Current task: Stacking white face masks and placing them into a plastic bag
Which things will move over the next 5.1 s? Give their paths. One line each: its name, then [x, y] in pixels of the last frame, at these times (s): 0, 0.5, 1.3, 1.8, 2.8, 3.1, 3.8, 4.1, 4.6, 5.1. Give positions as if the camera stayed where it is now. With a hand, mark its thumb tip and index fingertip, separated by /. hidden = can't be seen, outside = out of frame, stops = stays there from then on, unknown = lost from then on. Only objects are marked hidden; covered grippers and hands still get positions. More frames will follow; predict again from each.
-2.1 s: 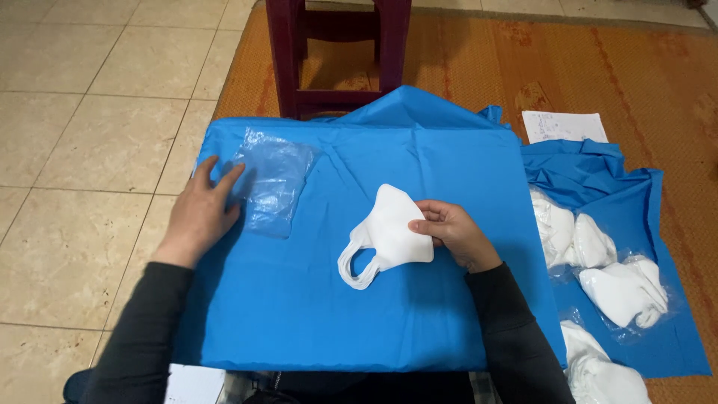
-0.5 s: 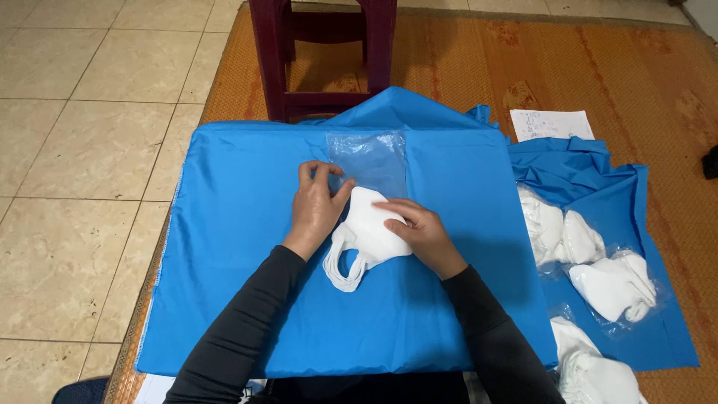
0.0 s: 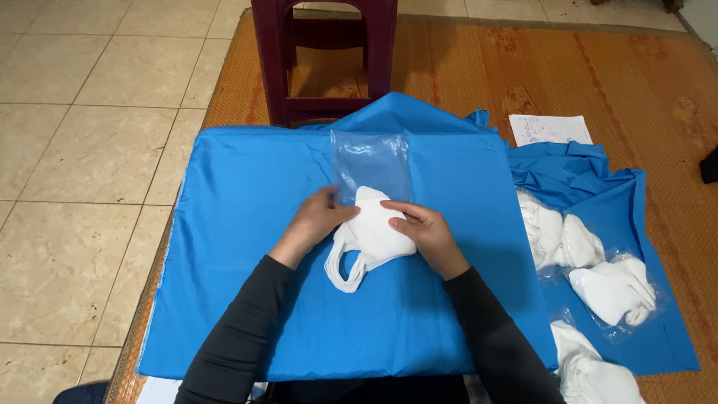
clear plastic bag: [371, 171] [362, 173] [369, 172] [362, 172] [354, 184] [355, 197] [354, 201] [355, 201] stops
stack of white face masks: [374, 232] [365, 231] [368, 212] [367, 183] [353, 172] [354, 186] [355, 191] [356, 191] [358, 196] [358, 198]
left hand: [360, 207]/[335, 190] [355, 208]/[349, 206] [339, 209]/[345, 203] [333, 216]/[332, 164] [332, 236]/[338, 184] [339, 216]/[327, 197] [337, 232]/[333, 207] [332, 225]/[330, 218] [360, 236]/[371, 224] [358, 291]/[352, 245]
right hand: [387, 221]/[383, 198] [371, 262]/[373, 202] [400, 211]/[363, 191] [377, 191]/[346, 169] [362, 200]/[338, 168] [371, 238]/[362, 204] [367, 271]/[355, 246] [369, 272]/[357, 248] [388, 266]/[372, 246] [409, 254]/[388, 243]

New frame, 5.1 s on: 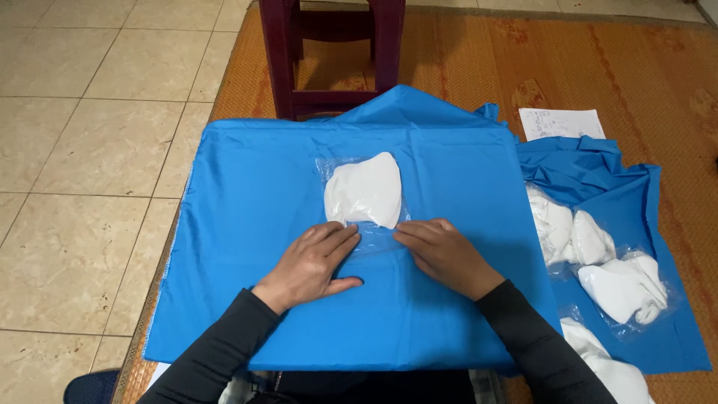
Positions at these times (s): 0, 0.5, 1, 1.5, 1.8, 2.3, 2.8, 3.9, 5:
clear plastic bag: [363, 200] [361, 195] [362, 197] [363, 201] [397, 211] [658, 250] [602, 260] [589, 261] [589, 261]
stack of white face masks: [365, 191] [363, 193] [364, 194] [366, 199] [398, 209] [661, 250] [602, 257] [589, 259] [589, 259]
clear plastic bag: [615, 378] [615, 378] [615, 378] [615, 378] [615, 378] [615, 378] [615, 378] outside [396, 222]
bundle of white face masks: [615, 378] [615, 378] [615, 378] [615, 378] [615, 378] [615, 378] [615, 378] outside [394, 216]
left hand: [364, 284]/[358, 238] [345, 227]/[343, 224] [340, 224]/[334, 219] [354, 225]/[357, 207] [383, 239]/[386, 209] [380, 240]/[377, 209] [369, 239]/[364, 209] [367, 235]/[372, 216] [367, 218]/[367, 201]
right hand: [416, 248]/[395, 236] [401, 213]/[399, 210] [400, 214]/[397, 212] [411, 211]/[406, 210] [437, 226]/[436, 196] [643, 279]/[676, 252] [565, 284]/[597, 260] [563, 365]/[592, 344] [438, 206]/[423, 177]

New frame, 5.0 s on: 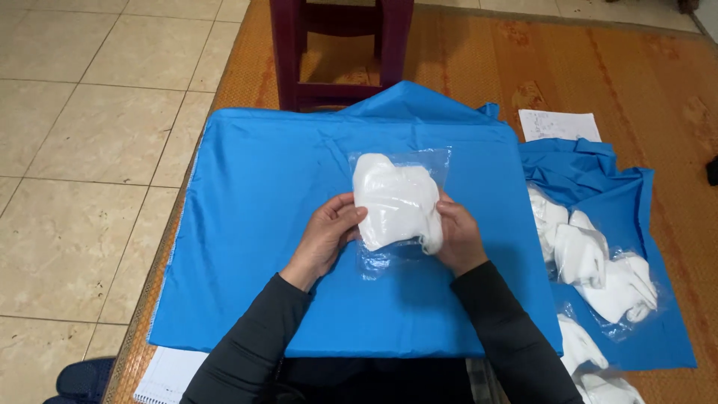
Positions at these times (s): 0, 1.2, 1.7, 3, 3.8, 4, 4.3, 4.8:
clear plastic bag: [398, 210] [401, 198] [280, 182] [263, 179] stops
bundle of white face masks: [396, 204] [394, 219] [450, 210] [473, 174] stops
white face mask: hidden hidden hidden hidden [471, 164] [393, 187] [381, 195] [384, 196]
left hand: [366, 211]/[366, 195] [392, 186]/[399, 170] [267, 147]/[259, 135] [358, 201]/[364, 184] [355, 194]/[359, 180] [359, 199]/[349, 164] [344, 198]/[345, 179] [338, 200]/[344, 190]
right hand: [435, 201]/[420, 173] [376, 246]/[395, 193] [447, 205]/[452, 183] [499, 181]/[518, 165] [503, 170]/[501, 166] [428, 193]/[426, 185] [411, 202]/[412, 180] [417, 207]/[402, 197]

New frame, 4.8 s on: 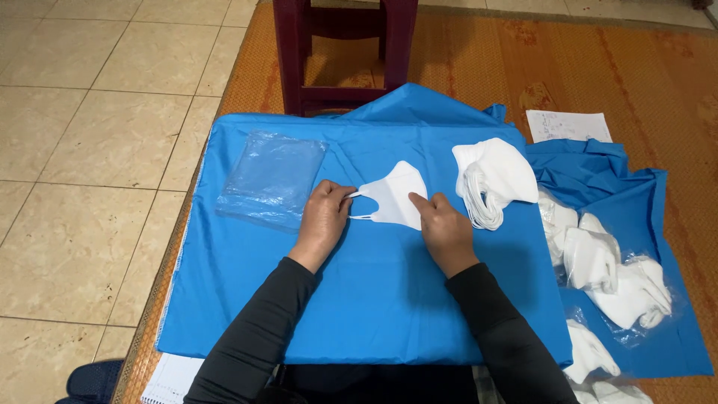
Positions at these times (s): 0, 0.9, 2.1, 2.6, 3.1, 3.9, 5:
white face mask: hidden hidden [465, 165] [396, 189] [395, 193] [396, 194] [402, 205]
left hand: [347, 200]/[354, 190] [350, 199]/[350, 185] [365, 194]/[358, 164] [352, 195]/[355, 179] [352, 199]/[353, 186] [352, 195]/[349, 182] [346, 187]/[345, 179]
right hand: [428, 208]/[413, 198] [452, 191]/[445, 175] [491, 172]/[499, 164] [427, 195]/[432, 171] [421, 198]/[417, 183] [426, 200]/[418, 184] [512, 187]/[535, 172]

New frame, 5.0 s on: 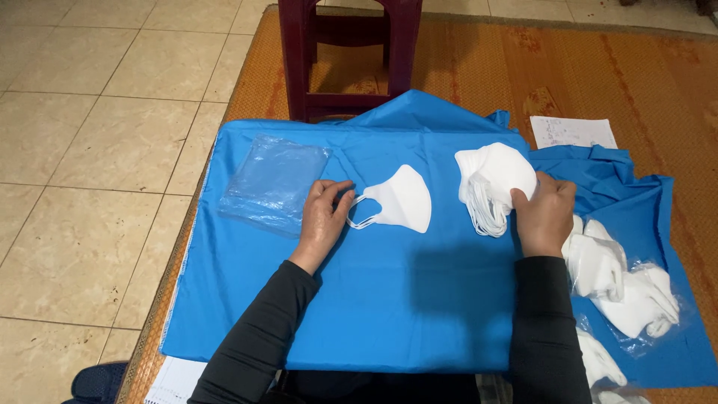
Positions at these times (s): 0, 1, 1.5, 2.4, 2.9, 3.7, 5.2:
white face mask: [503, 174] [407, 184] [401, 196] [400, 198] [402, 199] [402, 199] hidden
white face mask: hidden hidden hidden hidden hidden [505, 172] [405, 191]
right hand: [517, 193]/[540, 178] [437, 201]/[443, 172] [426, 207]/[426, 187] [427, 209]/[422, 194] [520, 184]/[543, 162] [530, 182]/[540, 170] [437, 202]/[440, 179]

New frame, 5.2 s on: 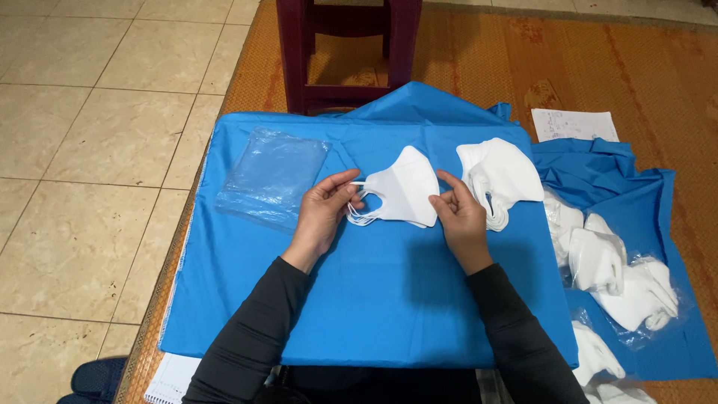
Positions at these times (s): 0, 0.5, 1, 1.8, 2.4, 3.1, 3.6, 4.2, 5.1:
white face mask: hidden hidden hidden hidden [504, 170] [500, 160] [409, 180] [402, 190] [399, 194]
left hand: [356, 189]/[356, 170] [351, 193]/[354, 176] [354, 203]/[358, 189] [358, 203]/[355, 188] [360, 192]/[353, 183] [359, 192]/[354, 179] [371, 199]/[368, 170] [355, 198]/[358, 182] [354, 202]/[357, 190]
right hand: [436, 197]/[440, 173] [436, 198]/[437, 178] [426, 200]/[422, 185] [431, 200]/[428, 186] [519, 183]/[543, 169] [537, 166]/[537, 162] [445, 192]/[446, 172] [434, 197]/[432, 178] [429, 203]/[420, 192]

